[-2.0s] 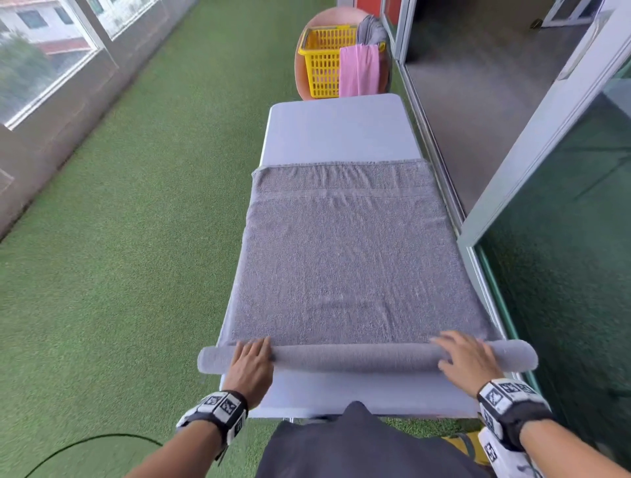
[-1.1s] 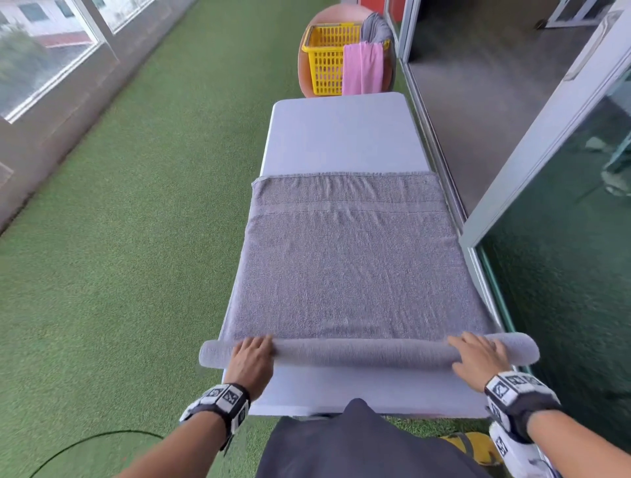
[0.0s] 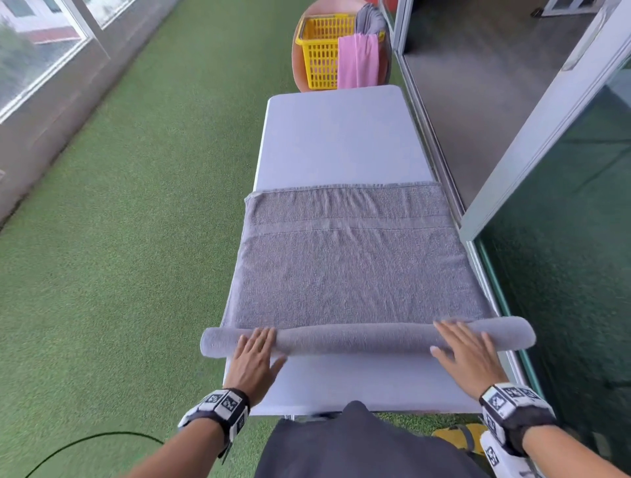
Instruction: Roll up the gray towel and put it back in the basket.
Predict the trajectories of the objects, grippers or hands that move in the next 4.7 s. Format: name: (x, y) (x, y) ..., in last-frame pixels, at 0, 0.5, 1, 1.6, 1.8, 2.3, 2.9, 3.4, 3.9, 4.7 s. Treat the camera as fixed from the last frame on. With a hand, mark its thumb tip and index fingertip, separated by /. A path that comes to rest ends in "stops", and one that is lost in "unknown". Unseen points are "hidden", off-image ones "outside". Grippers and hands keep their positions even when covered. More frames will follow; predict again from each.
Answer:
gray towel: (356, 274) (358, 302) (357, 288) (357, 283) (356, 277) (359, 273) (359, 261) (358, 262) (362, 306) (366, 324)
left hand: (281, 361)/(271, 331) (273, 384)/(273, 389) (273, 374)/(276, 368) (263, 373)/(276, 360) (268, 346)/(275, 349) (271, 365)/(280, 336) (271, 312)/(280, 305) (274, 321)/(283, 304) (267, 369)/(282, 355) (279, 397)/(284, 372)
right hand: (435, 347)/(436, 319) (450, 375)/(438, 358) (451, 366)/(444, 359) (452, 370)/(441, 351) (444, 337)/(430, 326) (438, 363)/(433, 334) (434, 312)/(426, 301) (428, 331)/(423, 301) (448, 382)/(437, 354) (439, 377)/(438, 361)

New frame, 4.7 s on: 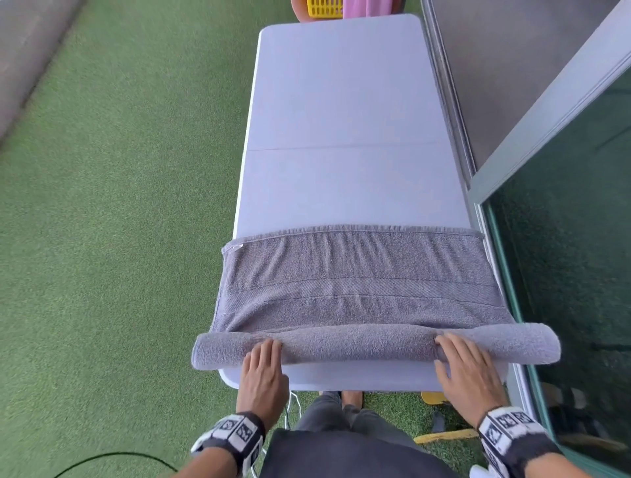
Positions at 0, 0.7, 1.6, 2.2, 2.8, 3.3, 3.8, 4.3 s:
gray towel: (367, 306) (368, 289) (368, 287) (371, 296) (371, 295) (370, 269) stops
left hand: (274, 380)/(279, 353) (270, 316)/(281, 309) (273, 334)/(286, 312) (275, 309)/(279, 296) (281, 330)/(285, 302) (293, 289)/(284, 259) (288, 275)/(287, 255) (258, 289)/(248, 260)
right hand: (440, 362)/(440, 345) (439, 320)/(436, 302) (438, 340)/(433, 310) (438, 308)/(433, 297) (436, 338)/(432, 305) (420, 286)/(427, 255) (418, 271)/(420, 243) (444, 278)/(464, 250)

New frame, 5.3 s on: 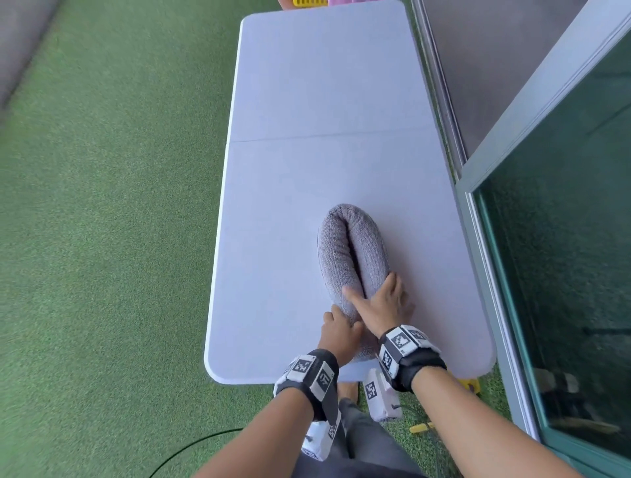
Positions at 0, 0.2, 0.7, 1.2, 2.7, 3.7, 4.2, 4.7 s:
gray towel: (359, 271) (358, 273) (397, 330) hidden hidden hidden hidden hidden
left hand: (357, 324)/(343, 318) (359, 344)/(352, 323) (279, 432)/(285, 433) unknown
right hand: (347, 288)/(394, 272) (328, 301)/(384, 255) (387, 377)/(408, 306) unknown

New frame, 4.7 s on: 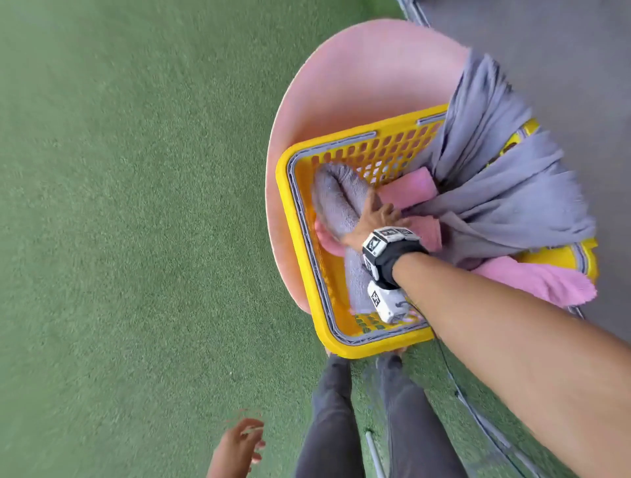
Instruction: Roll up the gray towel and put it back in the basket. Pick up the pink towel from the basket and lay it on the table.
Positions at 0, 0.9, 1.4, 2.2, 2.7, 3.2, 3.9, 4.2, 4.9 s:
pink towel: (540, 281) (503, 285) (487, 289) (519, 304) hidden hidden (424, 452) (386, 438) (422, 453)

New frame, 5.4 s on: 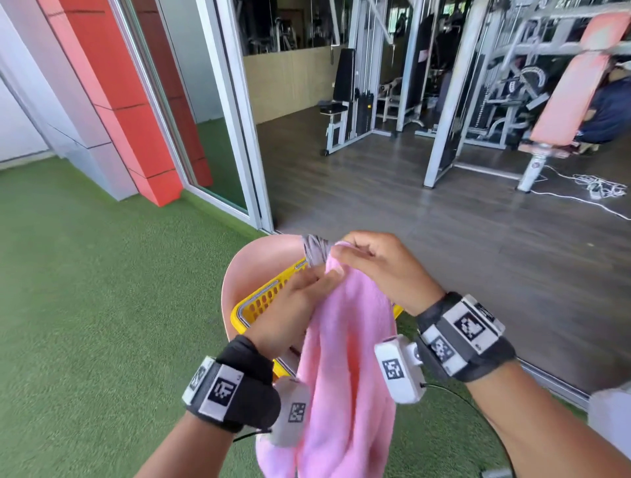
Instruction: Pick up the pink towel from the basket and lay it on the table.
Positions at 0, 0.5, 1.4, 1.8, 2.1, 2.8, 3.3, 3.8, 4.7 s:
pink towel: (343, 367) (318, 373) (299, 370) (298, 356) (304, 357) (306, 362) (287, 365) (297, 363) (303, 357)
left hand: (343, 273)/(361, 291) (315, 257)/(319, 280) (279, 233)/(281, 269) (284, 234)/(285, 267) (293, 230)/(303, 257) (312, 262)/(316, 276) (285, 228)/(262, 262) (305, 246)/(288, 275) (305, 245)/(300, 274)
right hand: (334, 247)/(336, 266) (315, 253)/(315, 273) (309, 283)/(318, 301) (312, 285)/(328, 300) (307, 273)/(310, 288) (318, 232)/(307, 234) (306, 273)/(322, 288) (322, 251)/(318, 262) (321, 215)/(312, 218)

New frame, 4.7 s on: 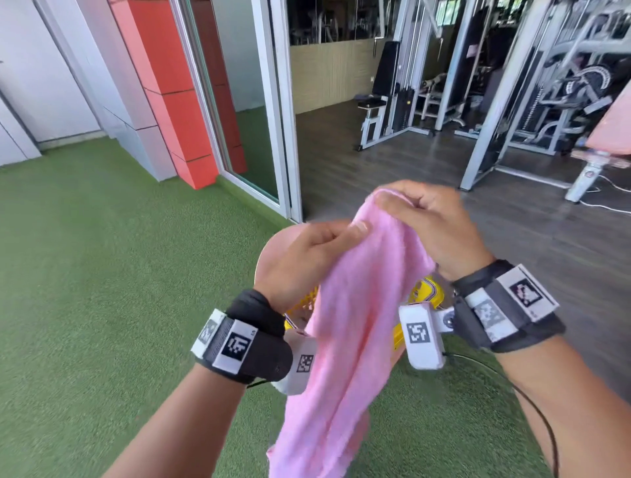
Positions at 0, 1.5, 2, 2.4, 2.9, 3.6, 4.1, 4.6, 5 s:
pink towel: (353, 330) (313, 319) (316, 323) (324, 322) (333, 320) (360, 332) (453, 360) (583, 381) outside
left hand: (365, 223)/(352, 253) (279, 183)/(278, 208) (300, 197)/(292, 224) (321, 213)/(308, 237) (314, 203)/(309, 216) (384, 233)/(384, 241) (497, 285)/(468, 288) (570, 344)/(581, 321) outside
right hand: (381, 196)/(372, 198) (339, 247)/(329, 247) (331, 248)/(322, 250) (338, 228)/(333, 242) (357, 253)/(355, 268) (374, 224)/(369, 226) (551, 316)/(572, 340) outside outside

